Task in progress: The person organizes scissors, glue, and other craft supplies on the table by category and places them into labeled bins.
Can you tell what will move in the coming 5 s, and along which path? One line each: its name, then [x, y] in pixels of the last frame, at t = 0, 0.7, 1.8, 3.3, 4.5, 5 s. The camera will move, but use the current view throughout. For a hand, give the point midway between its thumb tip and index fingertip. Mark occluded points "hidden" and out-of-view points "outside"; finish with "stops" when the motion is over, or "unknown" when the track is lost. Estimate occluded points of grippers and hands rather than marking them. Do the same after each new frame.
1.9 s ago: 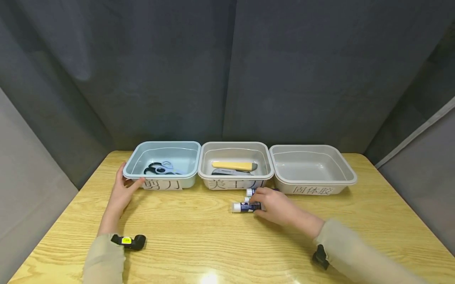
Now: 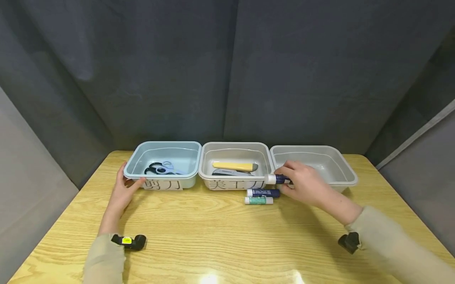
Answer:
navy glue stick with white ends: [282, 179] [308, 167] [307, 169] hidden [310, 168] [310, 168]
right hand: [285, 179] [308, 166] [309, 169] [303, 170] [263, 203] [270, 192]

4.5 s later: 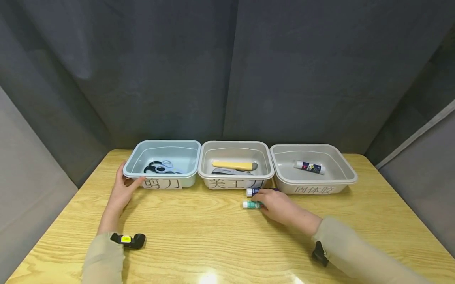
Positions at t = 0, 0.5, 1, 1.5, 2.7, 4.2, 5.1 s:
green and white glue stick: [257, 205] [261, 193] [297, 164] [307, 167] hidden [310, 173] [310, 173]
navy glue stick with navy cap: [262, 192] [262, 192] [262, 192] [262, 192] [262, 192] [262, 194] [265, 201]
right hand: [262, 202] [269, 191] [303, 165] [312, 168] [301, 162] [262, 192] [267, 197]

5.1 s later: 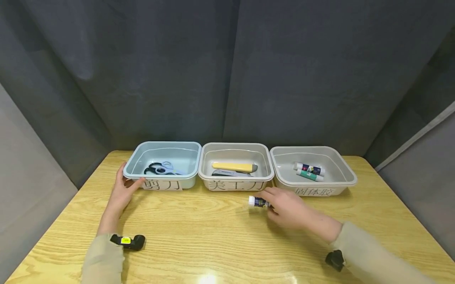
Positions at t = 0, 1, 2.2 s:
navy glue stick with navy cap: [265, 203] [300, 167] [306, 178]
right hand: [267, 198] [304, 166] [308, 176]

